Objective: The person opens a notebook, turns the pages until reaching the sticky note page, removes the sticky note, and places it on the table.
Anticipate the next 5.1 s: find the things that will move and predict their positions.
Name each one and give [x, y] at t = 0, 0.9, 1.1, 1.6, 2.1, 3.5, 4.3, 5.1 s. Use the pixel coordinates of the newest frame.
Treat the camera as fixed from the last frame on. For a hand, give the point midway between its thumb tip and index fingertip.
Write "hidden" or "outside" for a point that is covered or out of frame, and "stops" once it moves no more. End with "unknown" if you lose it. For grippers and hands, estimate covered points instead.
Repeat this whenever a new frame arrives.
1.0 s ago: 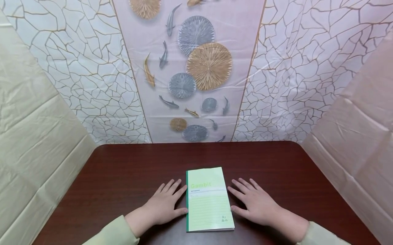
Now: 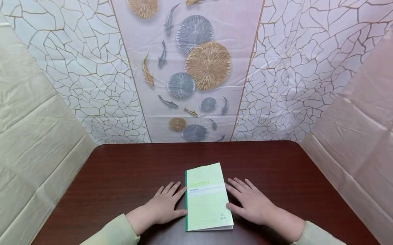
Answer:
green-covered lined notebook: [208, 197] [206, 198] [204, 198] [200, 198] [194, 200] [190, 199] [185, 199] [186, 201]
right hand: [229, 192] [222, 182] [219, 181] [208, 180] [198, 188] [223, 196] [225, 195] unknown

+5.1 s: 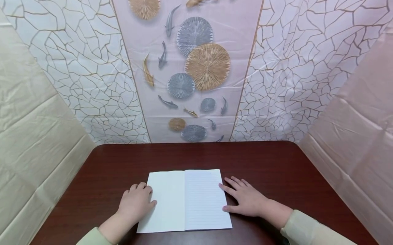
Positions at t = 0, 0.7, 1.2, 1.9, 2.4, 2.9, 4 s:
left hand: [157, 197] [175, 197] [193, 200] [194, 203] unknown

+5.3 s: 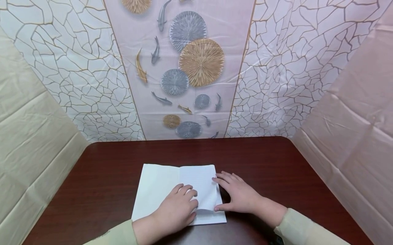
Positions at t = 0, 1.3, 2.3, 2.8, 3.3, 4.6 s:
left hand: [198, 208] [174, 185] [148, 196] [140, 208] [137, 217] [157, 203]

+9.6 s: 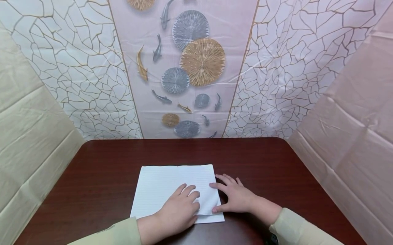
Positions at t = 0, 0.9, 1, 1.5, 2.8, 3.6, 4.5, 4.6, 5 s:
left hand: [200, 210] [201, 198] [201, 195] [190, 186] [143, 198] [134, 218] [138, 214] [140, 212] [158, 203]

